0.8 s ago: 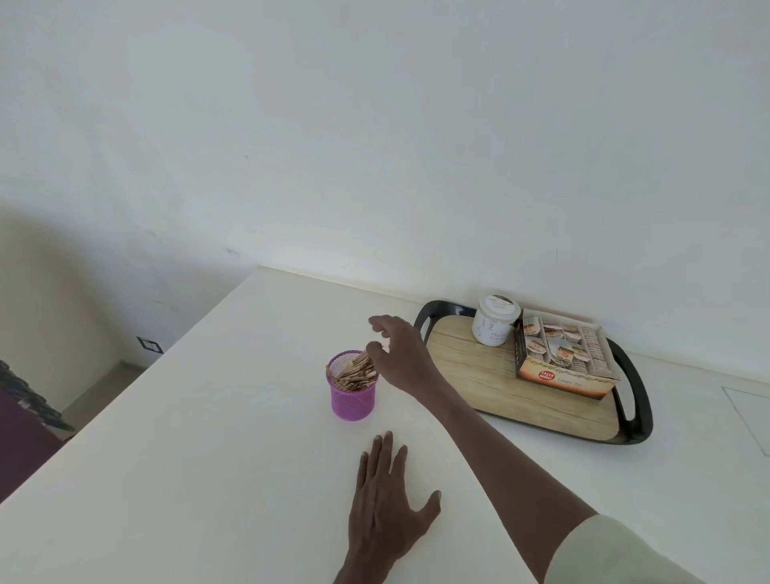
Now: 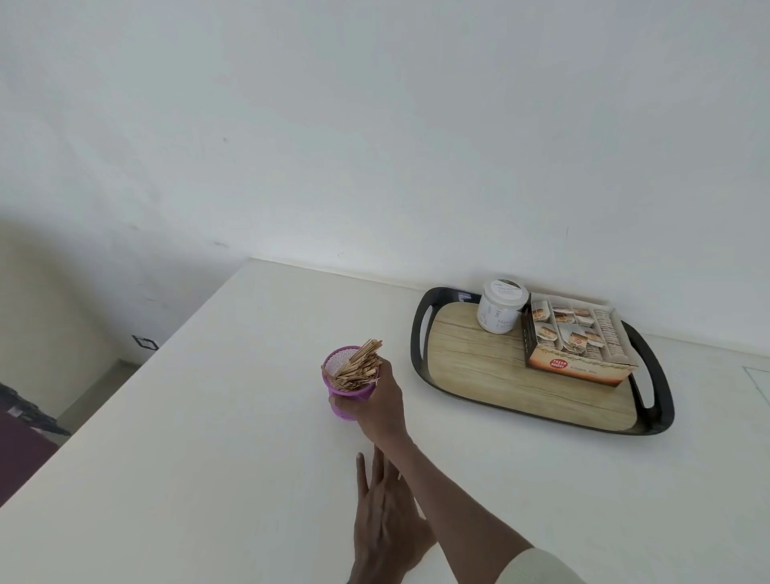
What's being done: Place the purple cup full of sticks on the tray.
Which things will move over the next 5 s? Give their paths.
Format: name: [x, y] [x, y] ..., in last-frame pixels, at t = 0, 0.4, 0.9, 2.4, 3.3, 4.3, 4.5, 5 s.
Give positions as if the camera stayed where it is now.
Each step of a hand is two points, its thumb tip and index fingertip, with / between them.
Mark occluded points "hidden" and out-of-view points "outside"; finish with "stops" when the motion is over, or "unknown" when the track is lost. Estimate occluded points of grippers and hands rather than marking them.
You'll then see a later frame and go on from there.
purple cup of wooden sticks: [351, 384] [390, 386] [532, 500] [544, 485] [536, 488] [553, 483] [551, 482] [549, 479]
left hand: [436, 490]/[416, 472] [442, 496]/[412, 435] [441, 498]/[402, 441] [436, 498]/[405, 454] [436, 497]/[406, 450] stops
right hand: [329, 402]/[360, 362] [365, 404]/[401, 361] [502, 521]/[540, 470] [505, 510]/[551, 458] [506, 518]/[553, 464] [512, 506]/[562, 455] stops

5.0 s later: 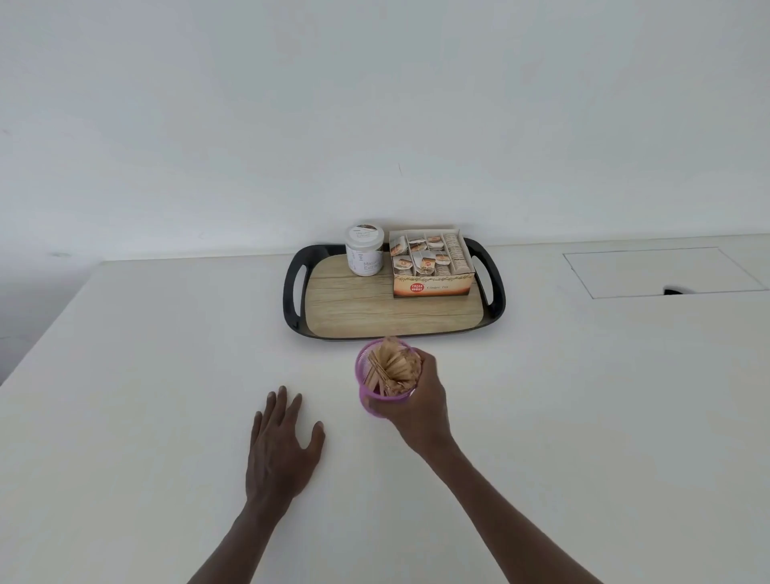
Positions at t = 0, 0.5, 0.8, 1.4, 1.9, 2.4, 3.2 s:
purple cup of wooden sticks: [386, 378] [375, 387] [373, 390] [373, 389] [340, 295] [325, 263] [324, 255]
left hand: [317, 426]/[294, 395] [317, 426]/[295, 395] [331, 413]/[314, 378] [368, 415]/[354, 366] [335, 317]/[322, 278] [325, 279]/[318, 247] [322, 269]/[315, 245]
right hand: [360, 404]/[399, 354] [355, 412]/[386, 359] [356, 416]/[382, 361] [378, 412]/[385, 371] [348, 310]/[353, 279] [331, 273]/[336, 255] [330, 258]/[335, 254]

